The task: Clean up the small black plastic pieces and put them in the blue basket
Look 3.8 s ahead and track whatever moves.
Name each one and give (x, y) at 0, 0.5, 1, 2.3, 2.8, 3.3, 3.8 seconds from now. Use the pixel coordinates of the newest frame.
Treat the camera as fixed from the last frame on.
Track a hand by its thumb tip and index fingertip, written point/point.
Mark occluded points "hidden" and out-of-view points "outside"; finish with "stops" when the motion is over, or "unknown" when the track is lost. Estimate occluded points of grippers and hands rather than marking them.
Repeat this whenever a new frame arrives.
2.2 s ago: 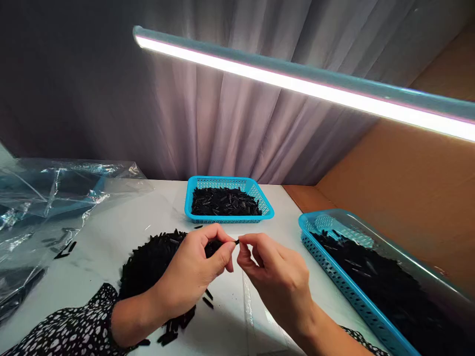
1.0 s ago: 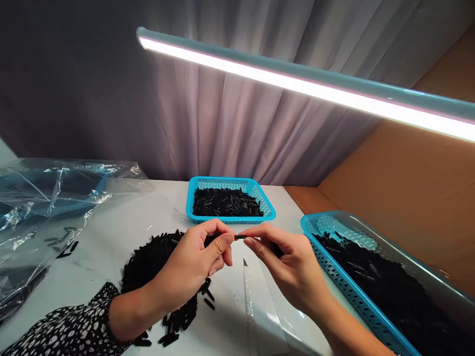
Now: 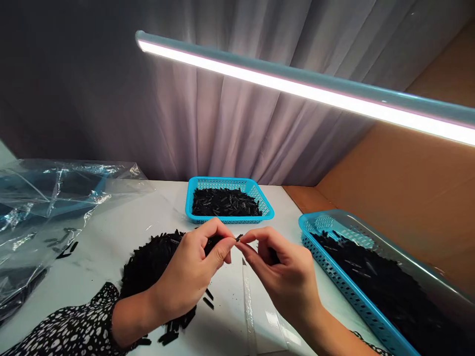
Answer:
craft knife with white wrapped handle: (248, 303) (248, 303) (248, 303) hidden (385, 230) (352, 224) (338, 225)
small black plastic piece: (238, 238) (238, 241) (236, 234) (240, 244) (245, 250) (246, 252) (246, 254)
left hand: (237, 237)/(231, 252) (236, 244)/(233, 260) (234, 229)/(224, 245) (230, 239)/(232, 249) (235, 248)/(240, 256) (239, 252)/(241, 258) (239, 253)/(241, 259)
right hand: (241, 243)/(242, 249) (247, 244)/(241, 257) (239, 257)/(257, 282) (255, 282)/(256, 297) (276, 246)/(268, 253) (266, 243)/(259, 247) (264, 246)/(255, 252)

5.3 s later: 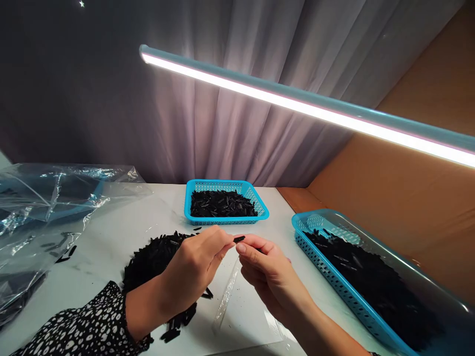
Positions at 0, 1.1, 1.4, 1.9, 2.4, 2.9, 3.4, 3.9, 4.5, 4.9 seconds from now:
small black plastic piece: (238, 239) (236, 234) (236, 235) (236, 235) (229, 227) (225, 242) hidden hidden hidden hidden
handful of small black plastic pieces: hidden hidden (213, 249) (212, 244) (206, 236) (207, 240) (208, 242) (213, 249) (209, 248) (213, 244)
small black plastic piece: hidden hidden hidden hidden hidden hidden hidden (225, 239) (237, 236) (236, 237)
left hand: (229, 243)/(234, 255) (225, 239)/(227, 248) (226, 240)/(229, 251) (232, 240)/(227, 252) (224, 229)/(221, 240) (226, 240)/(225, 251) (216, 222)/(223, 232) (221, 232)/(225, 223) (227, 226)/(230, 235) (227, 240)/(234, 234)
right hand: (236, 244)/(233, 248) (235, 238)/(235, 245) (235, 237)/(237, 246) (237, 241)/(239, 250) (239, 264)/(229, 271) (229, 235)/(232, 252) (223, 196)/(219, 198) (227, 237)/(227, 246) (238, 236)/(236, 236) (239, 238)/(236, 236)

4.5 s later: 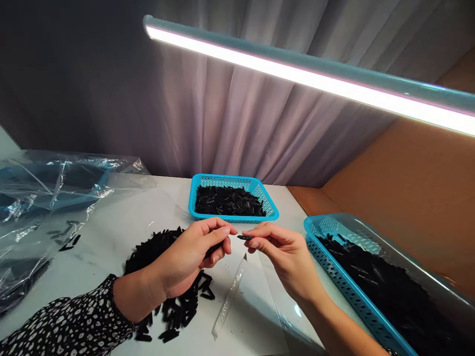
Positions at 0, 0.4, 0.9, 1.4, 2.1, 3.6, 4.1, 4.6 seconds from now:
handful of small black plastic pieces: (213, 248) (217, 244) (219, 235) (216, 233) (213, 246) (216, 237) (216, 232) (221, 234)
left hand: (234, 226)/(236, 236) (233, 241)/(241, 235) (235, 232)/(243, 229) (236, 234)/(228, 233) (228, 229)/(234, 229) (239, 237)/(231, 236) (229, 226)/(232, 230) (232, 240)/(239, 228)
right hand: (246, 237)/(243, 237) (247, 240)/(243, 238) (248, 238)/(245, 232) (252, 236)/(254, 235) (247, 227)/(259, 249) (241, 232)/(251, 251) (243, 231)/(243, 240) (249, 228)/(250, 244)

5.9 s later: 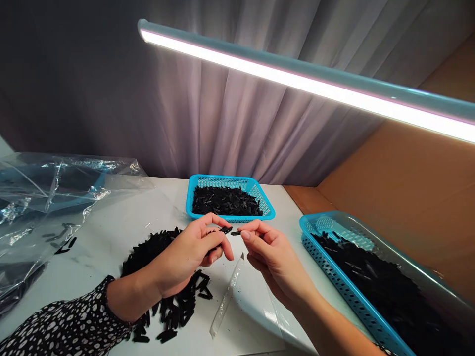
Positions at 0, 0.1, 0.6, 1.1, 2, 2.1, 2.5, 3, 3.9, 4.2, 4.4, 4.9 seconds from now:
handful of small black plastic pieces: (217, 232) (219, 233) (217, 242) (212, 249) (216, 247) (216, 244) (217, 237) (219, 242) (214, 245) (214, 245) (212, 231) hidden
left hand: (228, 238)/(229, 229) (229, 239)/(231, 231) (236, 236)/(235, 234) (233, 236)/(230, 234) (235, 240)/(234, 244) (232, 247)/(239, 243) (226, 234)/(233, 230) (235, 228)/(225, 239) (235, 231)/(225, 246) (237, 234)/(227, 248) (227, 229)/(232, 229) (228, 225)/(235, 226)
right hand: (241, 229)/(246, 237) (250, 228)/(257, 238) (237, 232)/(243, 250) (243, 228)/(239, 231) (241, 228)/(246, 243) (244, 226)/(241, 233) (245, 225)/(241, 229) (227, 245)/(225, 252) (238, 231)/(235, 238) (237, 230)/(240, 244) (242, 229)/(238, 231) (242, 229)/(236, 226)

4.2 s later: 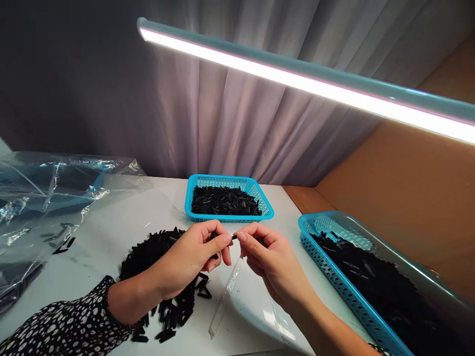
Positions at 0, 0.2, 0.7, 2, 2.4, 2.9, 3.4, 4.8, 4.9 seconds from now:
handful of small black plastic pieces: (213, 245) (211, 231) hidden (211, 232) (214, 240) (210, 239) (211, 240) hidden hidden
left hand: (236, 234)/(226, 248) (226, 229)/(232, 229) (227, 225)/(234, 226) (222, 231)/(229, 227) (237, 235)/(233, 237) (232, 236)/(230, 242) (235, 240)/(231, 241) (247, 249)/(238, 258) (246, 253)/(237, 266)
right hand: (237, 230)/(240, 244) (241, 229)/(237, 231) (241, 229)/(235, 226) (243, 227)/(248, 244) (243, 227)/(249, 247) (241, 230)/(246, 250) (243, 230)/(239, 237) (228, 258)/(221, 256) (260, 246)/(252, 249)

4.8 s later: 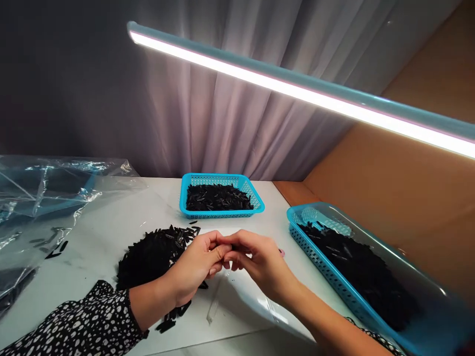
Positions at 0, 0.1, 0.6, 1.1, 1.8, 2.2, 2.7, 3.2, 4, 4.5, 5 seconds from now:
handful of small black plastic pieces: hidden hidden hidden (209, 236) (210, 243) (209, 248) (206, 247) (204, 246) (204, 248) (211, 228) hidden
small black plastic piece: hidden hidden hidden hidden hidden (220, 226) (224, 223) (224, 221) (228, 228) stops
left hand: (239, 241)/(232, 250) (239, 244)/(231, 258) (236, 240)/(224, 238) (222, 243)/(227, 231) (219, 233)/(231, 223) (224, 226)/(224, 235) (227, 222)/(217, 236) (226, 223)/(217, 233) (230, 224)/(219, 238) (214, 226)/(221, 225) (227, 220)/(220, 227)
right hand: (223, 251)/(216, 249) (252, 238)/(245, 241) (224, 259)/(222, 250) (232, 225)/(236, 231) (235, 226)/(238, 229) (234, 228)/(239, 230) (233, 229)/(237, 228) (232, 230)/(236, 226) (232, 223)/(239, 238) (232, 225)/(230, 227) (231, 227)/(231, 227)

